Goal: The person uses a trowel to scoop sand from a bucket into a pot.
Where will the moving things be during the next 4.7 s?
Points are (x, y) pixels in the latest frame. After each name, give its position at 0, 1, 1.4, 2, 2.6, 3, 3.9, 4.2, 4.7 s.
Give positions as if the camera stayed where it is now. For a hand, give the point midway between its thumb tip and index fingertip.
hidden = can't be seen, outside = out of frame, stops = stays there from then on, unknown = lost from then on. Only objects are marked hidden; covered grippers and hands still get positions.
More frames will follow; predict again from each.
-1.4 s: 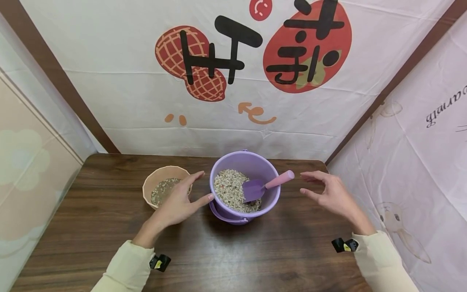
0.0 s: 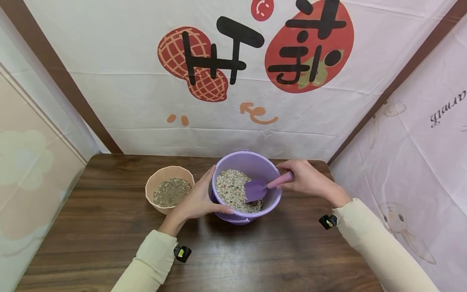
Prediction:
purple trowel with pink handle: (267, 186) (267, 185) (265, 184) (264, 184) (260, 184) (261, 182) (271, 180) stops
right hand: (267, 179) (264, 183) (263, 182) (263, 182) (259, 181) (263, 181) (275, 181) stops

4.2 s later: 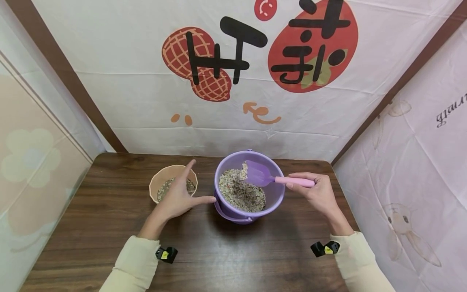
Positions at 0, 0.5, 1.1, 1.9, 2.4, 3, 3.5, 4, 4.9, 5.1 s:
purple trowel with pink handle: (274, 179) (276, 178) (277, 176) (267, 169) (253, 163) (243, 158) (236, 158) (229, 157) (221, 159) (220, 159)
left hand: (195, 177) (162, 177) (157, 187) stops
right hand: (278, 180) (280, 179) (281, 177) (271, 169) (258, 163) (248, 158) (241, 157) (234, 157) (226, 158) (224, 158)

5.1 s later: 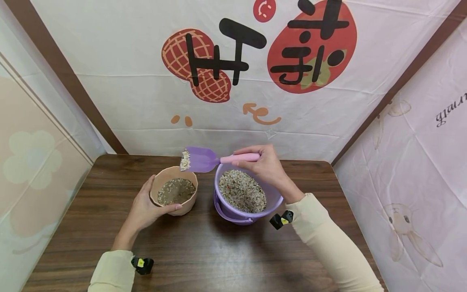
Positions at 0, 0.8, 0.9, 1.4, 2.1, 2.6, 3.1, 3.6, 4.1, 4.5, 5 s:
purple trowel with pink handle: (220, 160) (210, 165) (209, 165) (202, 168) (197, 170) (193, 171) (190, 172) (189, 171) (191, 170) stops
right hand: (224, 159) (212, 162) (211, 163) (204, 165) (197, 167) (192, 167) stops

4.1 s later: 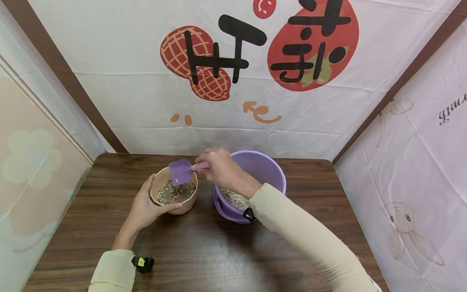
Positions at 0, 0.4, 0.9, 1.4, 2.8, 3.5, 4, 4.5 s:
purple trowel with pink handle: (190, 169) (192, 169) (193, 169) (198, 169) (217, 167) (231, 166) (238, 166) (244, 166)
right hand: (186, 167) (186, 168) (189, 169) (197, 167) (218, 167) (233, 166) (241, 167) (247, 167)

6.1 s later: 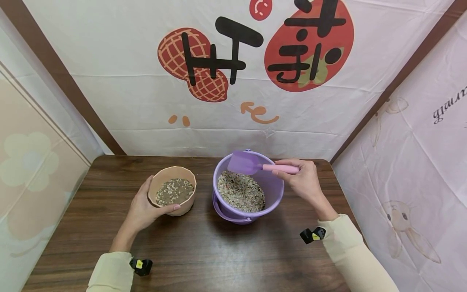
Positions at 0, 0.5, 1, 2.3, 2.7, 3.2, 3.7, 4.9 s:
purple trowel with pink handle: (262, 167) (265, 167) (270, 167) (279, 170) (280, 171) (280, 171) (280, 172) (279, 175)
right hand: (265, 168) (267, 167) (273, 168) (283, 171) (283, 171) (284, 172) (283, 172) (282, 176)

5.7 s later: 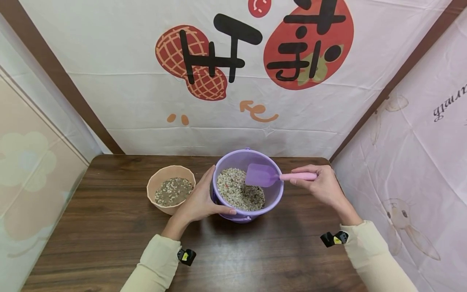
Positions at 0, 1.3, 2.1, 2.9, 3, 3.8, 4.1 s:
purple trowel with pink handle: (279, 177) (267, 178) (260, 179) (257, 180) (256, 182) (251, 180) (251, 181)
right hand: (281, 176) (267, 176) (259, 177) (256, 179) stops

